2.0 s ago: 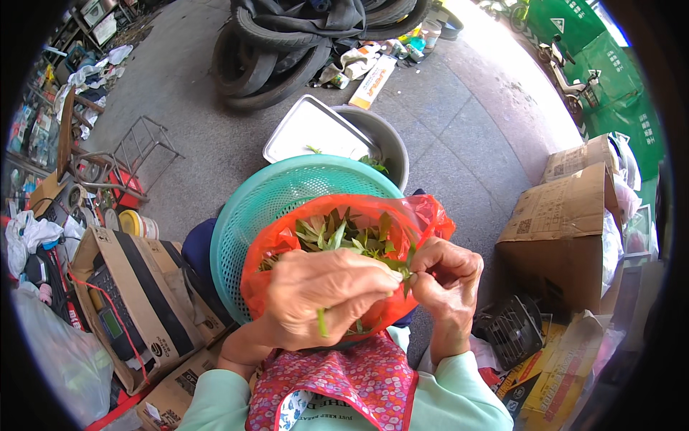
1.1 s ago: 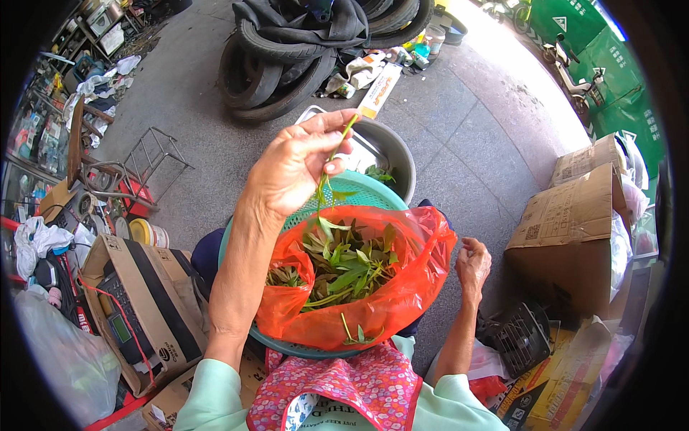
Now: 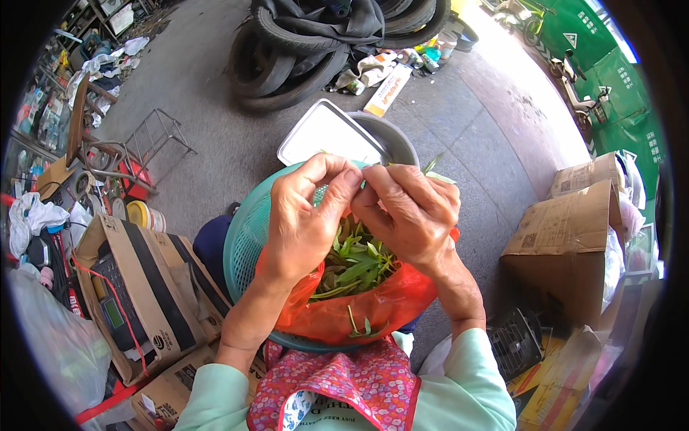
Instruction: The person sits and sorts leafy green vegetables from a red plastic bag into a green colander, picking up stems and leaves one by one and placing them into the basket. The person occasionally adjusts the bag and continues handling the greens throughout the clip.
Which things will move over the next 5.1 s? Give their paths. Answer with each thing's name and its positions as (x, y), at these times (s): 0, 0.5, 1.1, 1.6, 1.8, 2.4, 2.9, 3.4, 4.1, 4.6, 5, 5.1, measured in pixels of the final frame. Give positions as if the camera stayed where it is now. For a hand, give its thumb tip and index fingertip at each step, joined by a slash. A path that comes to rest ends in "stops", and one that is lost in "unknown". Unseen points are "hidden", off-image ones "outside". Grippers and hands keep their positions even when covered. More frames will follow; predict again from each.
thin leafy green sprig: (415, 178) (396, 137) hidden hidden hidden hidden hidden hidden hidden hidden hidden hidden
long leafy green sprigs: hidden hidden hidden (362, 273) (355, 279) (378, 293) (372, 289) (392, 286) (376, 272) (411, 196) (389, 127) (374, 149)
left hand: (356, 174)/(359, 176) (279, 155)/(282, 163) (352, 288)/(355, 278) (346, 272)/(342, 263) (367, 271)/(368, 258) (356, 229)/(361, 221) (371, 234)/(361, 241) (352, 233)/(349, 234) (357, 250)/(341, 249) (279, 196)/(282, 209) (238, 179)/(230, 184) (225, 167)/(216, 167)
right hand: (363, 186)/(370, 170) (430, 161)/(429, 143) (388, 292)/(378, 278) (388, 284)/(388, 271) (379, 268)/(375, 250) (372, 248)/(367, 239) (365, 255)/(370, 244) (476, 227)/(471, 214) (355, 268)/(358, 242) (444, 172)/(444, 158) (386, 116)/(386, 101) (392, 136)/(391, 116)

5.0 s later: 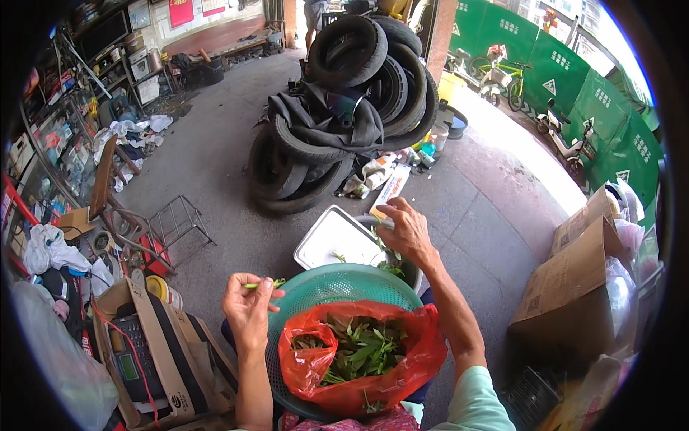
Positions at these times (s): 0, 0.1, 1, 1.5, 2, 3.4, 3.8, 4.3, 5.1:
long leafy green sprigs: (385, 235) (376, 252) stops
green sprig with pale leaf: hidden hidden (380, 345) (362, 336) (367, 340) (364, 324) (361, 325) (387, 331) (361, 357)
left hand: (268, 277)/(260, 280) (255, 266)/(247, 265) (265, 266)/(265, 262) (355, 328)/(364, 321) (368, 347)/(379, 330) (380, 352)/(387, 337) (381, 351)/(391, 340) (387, 357)/(393, 339) (336, 381)/(338, 372)
right hand: (384, 224)/(383, 211) (390, 240)/(388, 224) (385, 351)/(388, 321) (378, 340)/(382, 317) (383, 341)/(384, 344) (401, 344)/(401, 344) (397, 344)/(401, 347) (398, 349)/(406, 350) (465, 337)/(478, 323)

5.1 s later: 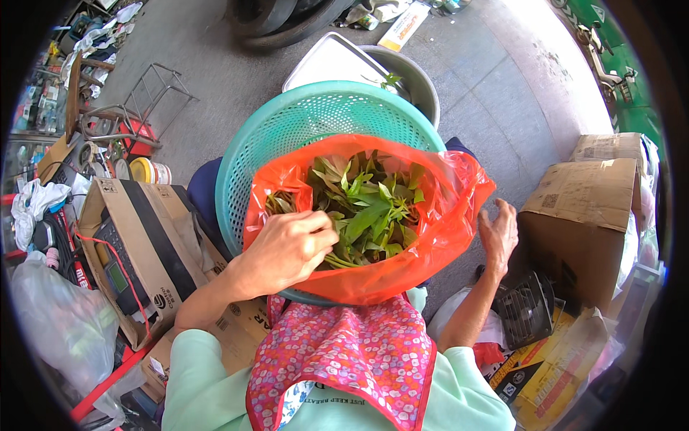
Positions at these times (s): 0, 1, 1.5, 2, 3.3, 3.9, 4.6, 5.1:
pair of leafy green stems: hidden (354, 215) (351, 211) (376, 213) (367, 273) (381, 266) (417, 207) (433, 92)
left hand: (327, 255)/(329, 242) (350, 208)/(340, 183) (350, 148)/(368, 146) (314, 170)/(349, 163) (364, 202)/(353, 204) (340, 184)/(328, 189) (349, 212)/(345, 206) (245, 169)/(265, 183)
right hand: (484, 212)/(500, 201) (431, 244)/(438, 233) (345, 234)/(364, 178) (398, 230)/(383, 223) (378, 225)/(378, 209) (596, 227)/(590, 206) (359, 233)/(364, 208) (465, 36)/(460, 17)

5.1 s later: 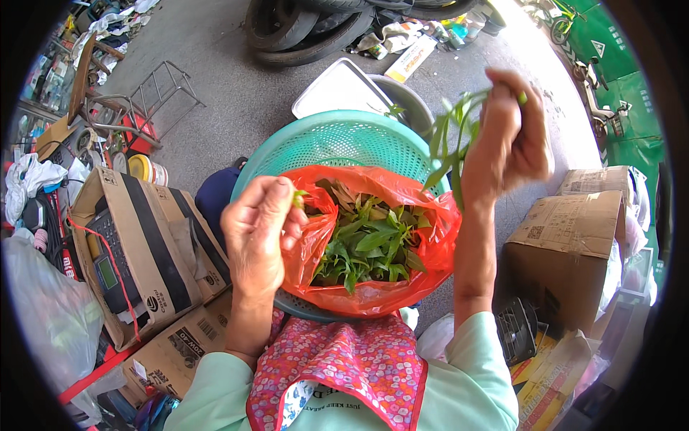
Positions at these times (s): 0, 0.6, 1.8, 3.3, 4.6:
pair of leafy green stems: (458, 135) (397, 113) stops
broad-leaved green sprigs: hidden hidden (415, 207) (435, 221) (411, 225)
left hand: (276, 181)/(292, 197) (220, 145)/(219, 148) (366, 275)/(377, 257) (355, 238)/(340, 215) (311, 220)/(300, 202)
right hand: (486, 88)/(486, 72) (415, 180)/(416, 172) (420, 218)/(407, 219) (518, 224)/(515, 211) (444, 162)/(432, 143)

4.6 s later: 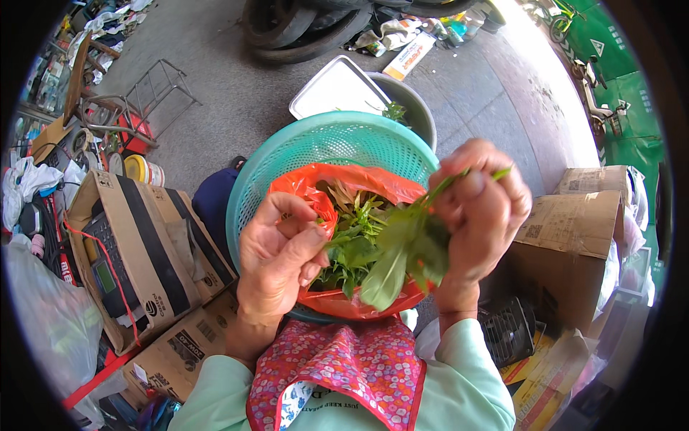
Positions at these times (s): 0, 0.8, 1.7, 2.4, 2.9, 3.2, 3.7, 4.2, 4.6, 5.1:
broad-leaved green sprigs: (415, 232) (403, 117) hidden hidden hidden hidden hidden hidden hidden hidden
curved leafy green sprigs: hidden (387, 220) (383, 218) (397, 224) (391, 224) (382, 264) (389, 227) (393, 207) (425, 83) (396, 111)
large bunch of leafy greens: hidden hidden hidden hidden hidden hidden hidden hidden (363, 242) (361, 215)
left hand: (313, 225)/(301, 206) (237, 147)/(233, 145) (373, 291)/(393, 281) (377, 268)/(360, 258) (350, 220)/(351, 233) (348, 213)/(341, 226) (358, 255)/(342, 259) (345, 240)/(315, 215) (217, 144)/(209, 144) (325, 259)/(332, 237)
right hand: (451, 170)/(440, 151) (404, 236)/(398, 227) (391, 234)/(384, 244) (372, 276)/(375, 257) (430, 241)/(434, 228) (546, 246)/(536, 229) (360, 265)/(367, 237) (385, 231)/(386, 218) (451, 72)/(445, 58) (348, 275)/(344, 246)

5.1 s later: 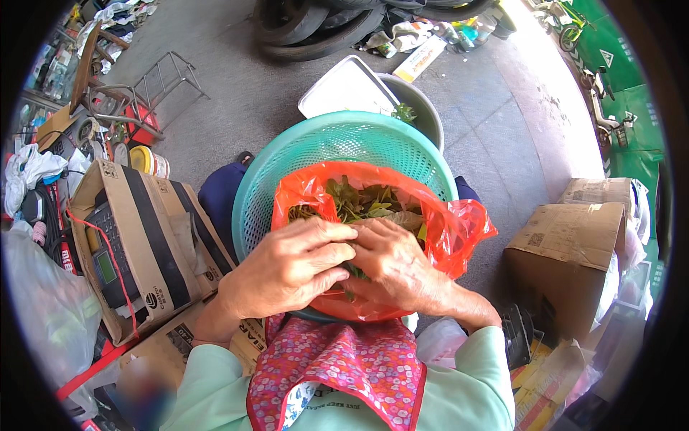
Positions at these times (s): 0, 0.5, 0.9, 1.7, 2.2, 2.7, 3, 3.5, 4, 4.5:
red plastic bag of greens: (371, 232) (368, 245) (376, 242) (382, 243) (368, 241) (373, 236) stops
large bunch of leafy greens: (366, 215) (373, 211) (397, 208) (379, 207) (357, 200) (373, 186) stops
thick leafy green stems: hidden hidden hidden hidden (360, 206) (366, 251) (358, 227) (420, 205) (433, 300) (284, 226)
left hand: (329, 259)/(336, 237) (262, 239)/(276, 207) (285, 221)/(310, 187) (323, 208)/(326, 194) (286, 228)/(295, 213) (322, 256)/(336, 233) (340, 229)/(340, 223) (339, 220)/(349, 223) (353, 231)/(350, 201) (360, 329)/(371, 325)
right hand: (351, 275)/(348, 246) (410, 231)/(409, 201) (433, 227)/(427, 194) (406, 307)/(403, 300) (379, 210)/(376, 205) (404, 244)/(401, 230) (378, 242)/(375, 216) (361, 265)/(362, 232) (433, 254)/(422, 254) (403, 308)/(401, 296)

